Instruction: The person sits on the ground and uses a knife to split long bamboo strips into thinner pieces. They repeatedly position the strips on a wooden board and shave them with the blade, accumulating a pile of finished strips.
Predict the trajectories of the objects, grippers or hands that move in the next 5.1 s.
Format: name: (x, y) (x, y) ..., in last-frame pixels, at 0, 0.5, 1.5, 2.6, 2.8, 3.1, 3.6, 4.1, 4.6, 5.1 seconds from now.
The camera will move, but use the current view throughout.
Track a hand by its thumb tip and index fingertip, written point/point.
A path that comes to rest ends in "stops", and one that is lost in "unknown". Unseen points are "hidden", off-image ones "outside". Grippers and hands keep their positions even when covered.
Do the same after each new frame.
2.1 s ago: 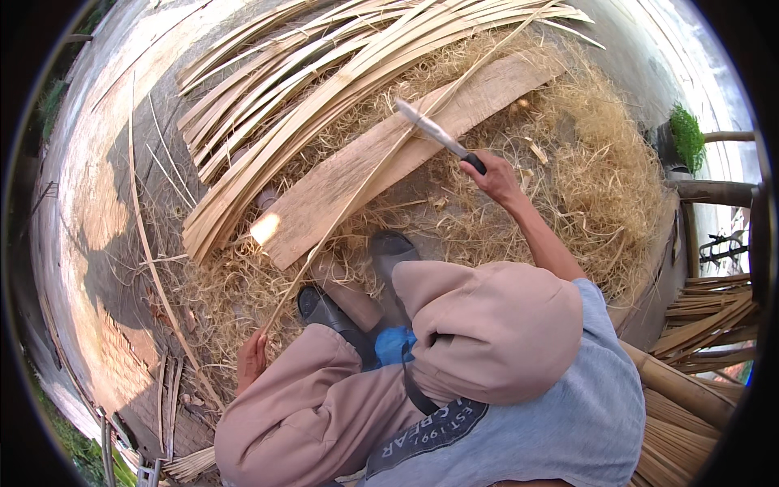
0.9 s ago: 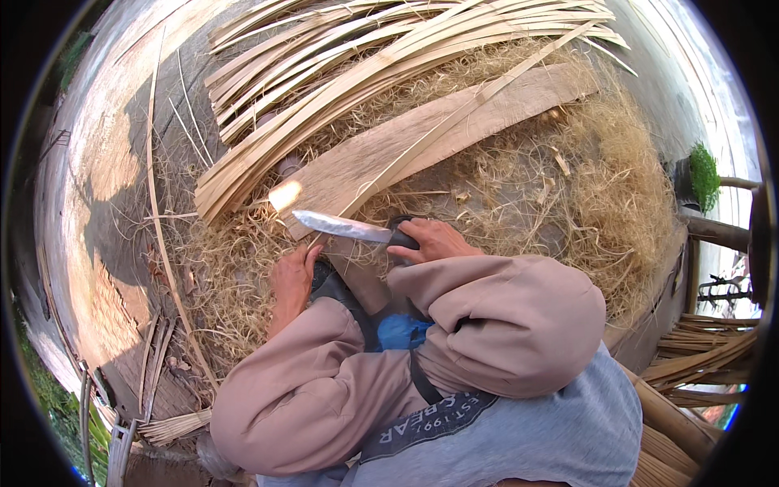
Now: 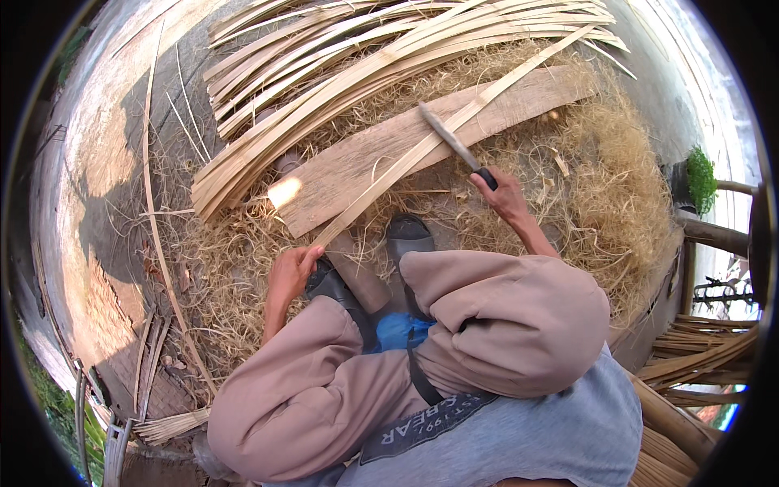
large knife with black handle: (460, 149) (415, 189) (486, 142) (518, 128) (362, 236) (423, 178) (507, 128) (441, 163) (553, 124) (398, 214)
long bamboo strip: (443, 133) (440, 129) (444, 129) (428, 148) (448, 126) (441, 125) (436, 137) (416, 156) (406, 169) (428, 131)
left hand: (322, 247)/(310, 270) (317, 250)/(310, 251) (314, 261)/(312, 247) (266, 315)/(258, 305) (308, 274)/(295, 275) (306, 262)/(294, 264) (279, 301)/(270, 302) (241, 340)/(237, 346) (231, 365)/(225, 361) (290, 279)/(287, 262)
right hand: (482, 174)/(491, 182) (456, 203)/(470, 202) (494, 180)/(502, 189) (509, 142)/(515, 161) (412, 234)/(429, 228) (444, 213)/(457, 207) (489, 166)/(498, 172) (474, 172)/(488, 173) (548, 129)/(553, 147) (430, 235)/(444, 223)

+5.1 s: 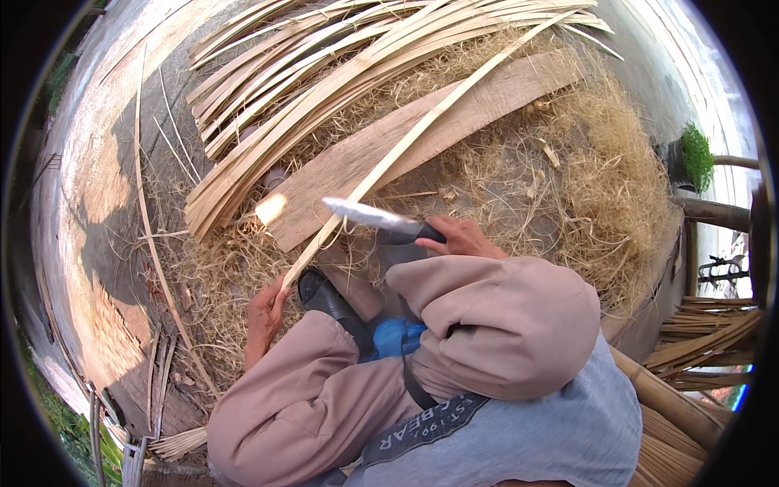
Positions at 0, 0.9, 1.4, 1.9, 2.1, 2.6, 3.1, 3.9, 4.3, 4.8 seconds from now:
large knife with black handle: (387, 220) (410, 177) (361, 222) (359, 203) (399, 163) (361, 218) (374, 189) (387, 195) (393, 182) (378, 196)
long bamboo strip: (414, 134) (419, 135) (431, 123) (414, 125) (411, 126) (413, 131) (402, 134) hidden hidden hidden
left hand: (286, 291)/(283, 274) (275, 237)/(273, 215) (433, 128)/(418, 120) (440, 104)/(438, 107) (439, 100)/(438, 105) (441, 102)/(441, 107) (455, 127)/(425, 95) unknown
right hand: (421, 239)/(434, 226) (432, 205)/(438, 199) (400, 243)/(396, 234) (365, 228)/(376, 212) (390, 219)/(393, 209) (377, 249)/(381, 244) (382, 230)/(385, 228) (397, 228)/(400, 220) (388, 227)/(393, 226) (376, 229)/(382, 236)

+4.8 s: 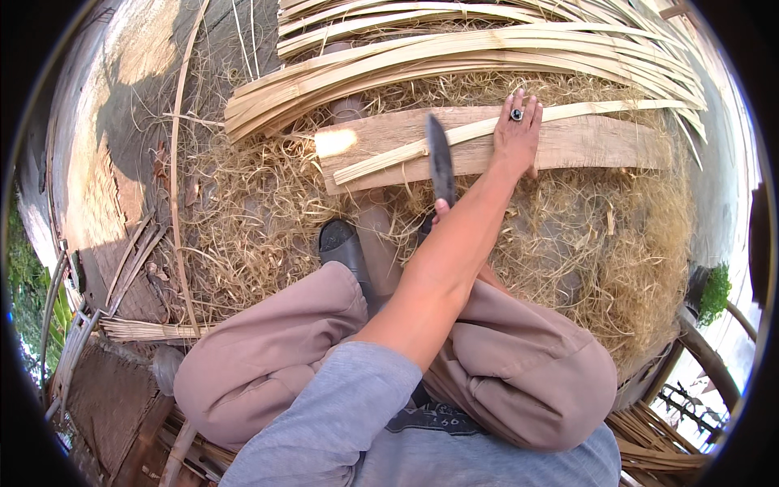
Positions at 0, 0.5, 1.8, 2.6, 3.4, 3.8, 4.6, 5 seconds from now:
large knife with black handle: (444, 177) (423, 179) (413, 183) (354, 247) (441, 168) (441, 174) (457, 164) (406, 186)
right hand: (429, 210)/(429, 217) (417, 210)/(418, 228) (416, 213)/(419, 222) (388, 243)/(386, 234) (444, 203)/(443, 210) (428, 216)/(432, 211) (430, 205)/(430, 203) (408, 221)/(414, 223)

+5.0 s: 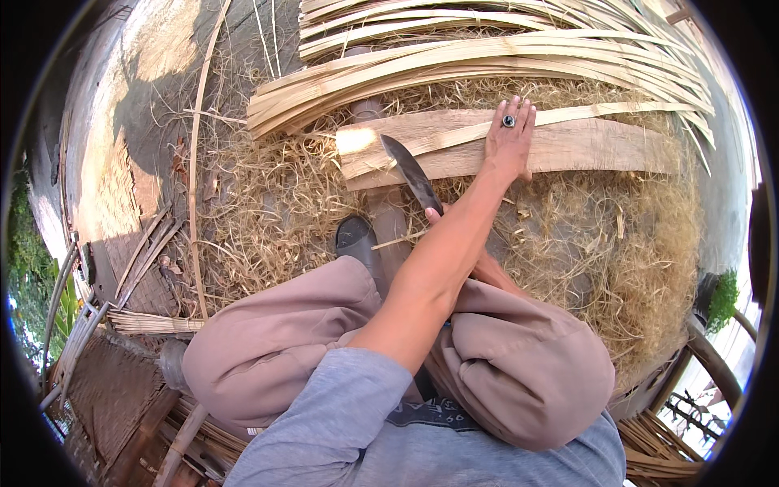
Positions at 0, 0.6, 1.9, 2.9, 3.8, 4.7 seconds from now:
large knife with black handle: (421, 186) (386, 205) (418, 189) (393, 219) (427, 180) (435, 172)
left hand: (526, 182)/(530, 109) (526, 178)/(531, 107) (536, 129)/(529, 131) (527, 128)/(532, 132) (535, 119)/(529, 120) (540, 126)/(528, 123)
right hand: (423, 220)/(428, 222) (398, 225)/(417, 240) (425, 225)/(430, 223) (412, 246)/(417, 243) (426, 224)/(438, 224) (430, 221)/(434, 207)

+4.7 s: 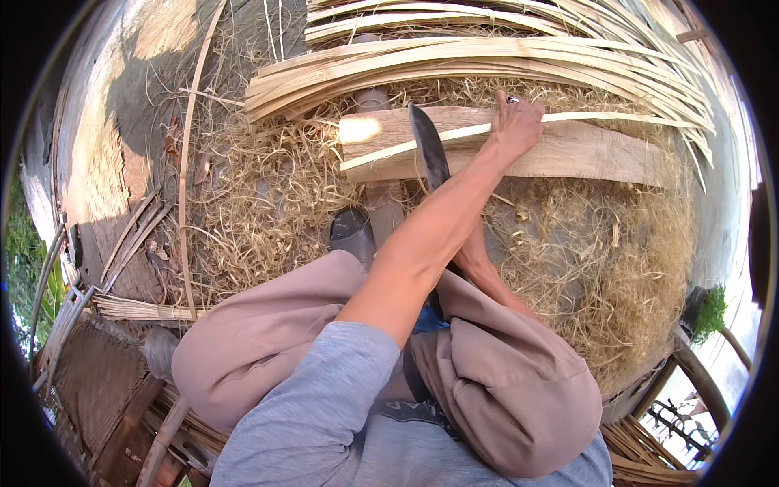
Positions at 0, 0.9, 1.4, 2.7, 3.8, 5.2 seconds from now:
large knife with black handle: (437, 168) (461, 171) (389, 201) (427, 177) (511, 164) (466, 197)
long bamboo strip: (502, 125) (498, 134) (503, 133) (502, 133) (520, 149) (553, 148)
left hand: (545, 129)/(533, 126) (535, 124)/(530, 134) (538, 130)/(533, 139) (539, 132)/(535, 136) (370, 186)/(362, 194) (398, 190)/(392, 193)
right hand: (429, 219)/(434, 204) (445, 216)/(450, 207) (411, 222)/(423, 233) (424, 224)/(429, 209) (503, 202)/(521, 198) (484, 227)/(506, 233)

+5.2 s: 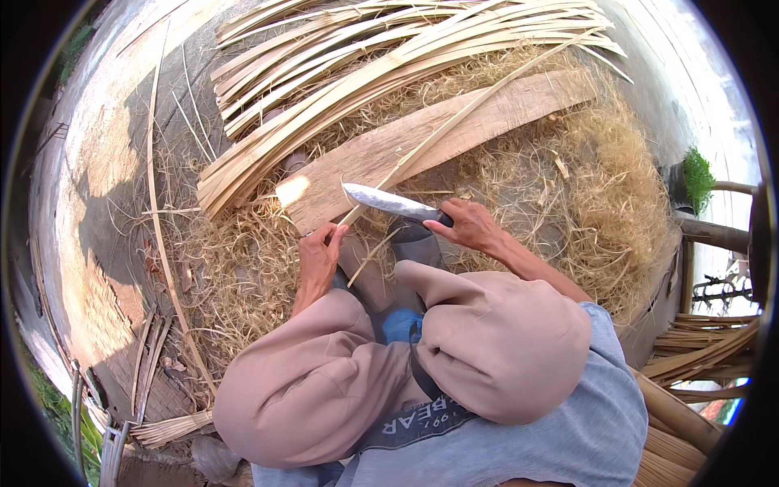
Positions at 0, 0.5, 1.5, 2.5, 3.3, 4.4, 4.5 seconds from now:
large knife with black handle: (402, 206) (472, 149) (473, 150) (498, 142) (415, 201) (437, 175) (510, 141)
long bamboo strip: (450, 124) (446, 136) (421, 151) (406, 159) (408, 165) (397, 180) (390, 189)
left hand: (342, 228)/(340, 233) (331, 239)/(333, 251) (264, 298)/(267, 310) (271, 303)/(249, 290) (308, 267)/(299, 284) (292, 288)/(288, 305) (268, 306)/(266, 322)
right hand: (428, 222)/(452, 217) (468, 160)/(480, 183) (480, 171)/(493, 190) (501, 149)/(510, 170) (450, 194)/(468, 205) (471, 177)/(485, 193) (496, 157)/(504, 179)

